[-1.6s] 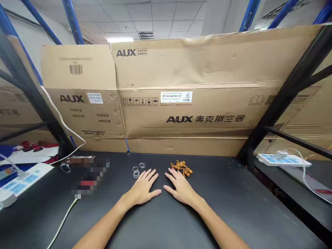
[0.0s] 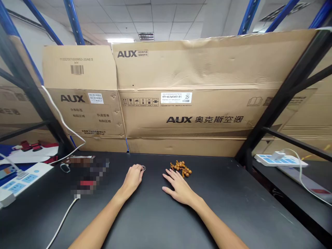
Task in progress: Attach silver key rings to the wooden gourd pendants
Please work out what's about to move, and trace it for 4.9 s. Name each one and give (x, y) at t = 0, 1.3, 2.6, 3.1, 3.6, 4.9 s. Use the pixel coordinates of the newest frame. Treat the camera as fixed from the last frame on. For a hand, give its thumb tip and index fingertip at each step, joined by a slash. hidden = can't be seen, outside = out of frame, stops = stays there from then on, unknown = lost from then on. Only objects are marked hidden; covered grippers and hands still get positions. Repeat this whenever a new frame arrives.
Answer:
silver key ring: (143, 168) (160, 181) (154, 177) (156, 184) (155, 185) (156, 178)
wooden gourd pendant: (174, 167) (174, 167) (174, 167) (174, 170) (170, 177) (167, 181)
left hand: (143, 171)/(144, 172) (160, 180)/(160, 181) (155, 177)/(155, 182) (156, 181)/(157, 183) (153, 186)/(155, 186) (155, 178)/(157, 182)
right hand: (164, 188)/(163, 175) (161, 181)/(161, 187) (168, 175)/(167, 177) (175, 173)/(173, 171) (172, 177)/(170, 177) (168, 177)/(167, 181)

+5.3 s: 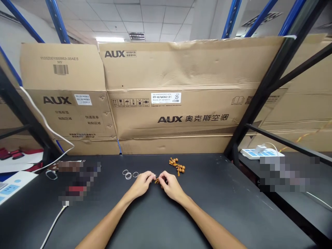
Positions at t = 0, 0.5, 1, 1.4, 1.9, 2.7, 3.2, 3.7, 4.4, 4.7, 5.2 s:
left hand: (154, 175)/(155, 181) (156, 179)/(157, 184) (156, 179)/(156, 185) (155, 179)/(155, 185) (154, 178)/(154, 185) (155, 179)/(157, 185) (156, 180)/(157, 186) (156, 180)/(156, 187) (156, 182)/(155, 189) stops

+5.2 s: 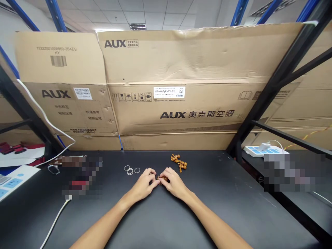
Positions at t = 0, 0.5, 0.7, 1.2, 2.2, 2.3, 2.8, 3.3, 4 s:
silver key ring: (157, 177) (156, 176) (157, 177) (158, 179) (161, 184) (159, 183) (157, 180) (156, 179) (155, 153)
wooden gourd pendant: (161, 179) (161, 178) (161, 178) (161, 179) (162, 182) (162, 182) (160, 182) (159, 181) (160, 155)
left hand: (159, 180)/(156, 186) (157, 178)/(158, 183) (157, 181)/(159, 184) (158, 183)/(160, 186) (160, 188)/(162, 191) (161, 188)/(159, 189) (157, 182)/(157, 184) (155, 180)/(156, 184) (156, 183)/(156, 169)
right hand: (160, 178)/(161, 180) (160, 176)/(161, 179) (162, 174)/(163, 178) (162, 175)/(162, 178) (160, 178)/(161, 180) (160, 178)/(161, 180) (160, 177)/(161, 180) (160, 177)/(161, 179) (161, 180)/(161, 167)

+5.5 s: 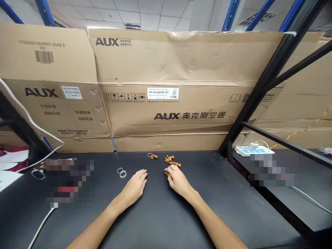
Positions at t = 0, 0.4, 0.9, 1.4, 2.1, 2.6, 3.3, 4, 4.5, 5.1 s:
silver key ring: (144, 174) (146, 178) (147, 177) (151, 179) stops
wooden gourd pendant: (168, 173) (157, 179) (156, 175) (156, 177) (153, 179) (154, 180) (154, 179) (154, 178) stops
left hand: (146, 179)/(150, 174) (146, 179)/(150, 181) (146, 178)/(148, 182) (151, 178)/(152, 184) (151, 177)/(154, 179) (152, 180)/(154, 185) (152, 178)/(154, 181) (153, 181)/(152, 180) (154, 184)/(152, 181) (153, 182)/(153, 188)
right hand: (171, 175)/(164, 171) (161, 180)/(155, 178) (160, 175)/(156, 175) (158, 176)/(156, 177) (155, 179)/(154, 179) (156, 178)/(154, 178) (156, 178)/(153, 178) (155, 180)/(153, 177) (155, 180)/(153, 178) (157, 178)/(155, 177)

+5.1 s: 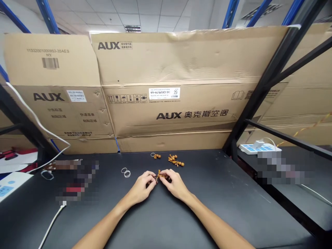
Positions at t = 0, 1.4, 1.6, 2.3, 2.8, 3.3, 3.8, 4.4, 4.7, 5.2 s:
silver key ring: (156, 180) (156, 184) (156, 181) (153, 163) stops
wooden gourd pendant: (160, 176) (159, 176) (159, 176) (157, 160) stops
pair of silver key rings: (127, 174) (127, 174) (127, 174) (127, 174) (127, 174) (127, 174) (127, 174) (143, 172) (142, 173) (132, 170)
wooden gourd pendant: (180, 163) (180, 163) (180, 163) (180, 163) (180, 163) (180, 163) (179, 163) (164, 172) stops
left hand: (156, 181)/(156, 187) (159, 189)/(157, 191) (156, 184)/(157, 188) (155, 183)/(157, 174) unknown
right hand: (161, 178)/(159, 177) (161, 178)/(159, 178) (161, 177)/(159, 177) (160, 183)/(158, 172) (160, 183)/(158, 171) (160, 182)/(158, 171) (173, 170)/(174, 161) (166, 177)/(161, 172) stops

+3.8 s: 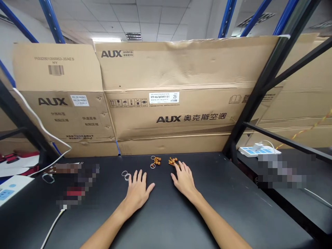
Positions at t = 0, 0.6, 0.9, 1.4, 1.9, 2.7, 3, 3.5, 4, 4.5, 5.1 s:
pair of silver key rings: (128, 177) (144, 174) (142, 176) (132, 172) stops
silver key ring: (124, 174) (124, 174) (124, 174) (123, 172) (122, 171) (152, 178) (153, 181) (154, 182) (156, 184) stops
wooden gourd pendant: (179, 165) (164, 175) (164, 175) (165, 175) (165, 176) (163, 180) (163, 181) (159, 182) (160, 187) stops
left hand: (152, 183)/(146, 173) (145, 178)/(149, 176) (142, 175)/(143, 179) (128, 177)/(132, 172) (123, 178)/(126, 176) (152, 179)/(153, 183) (153, 180)/(152, 187) (154, 182)/(156, 187) (156, 183)/(159, 186) (157, 185)/(158, 191) (157, 187)/(157, 184)
right hand: (174, 173)/(174, 164) (166, 180)/(161, 175) (166, 181)/(161, 176) (166, 181)/(161, 176) (165, 181)/(161, 176) (165, 181)/(161, 178) (166, 182)/(163, 182) (160, 183)/(159, 183) (158, 183)/(158, 186) (158, 185)/(158, 188) (158, 186)/(160, 190)

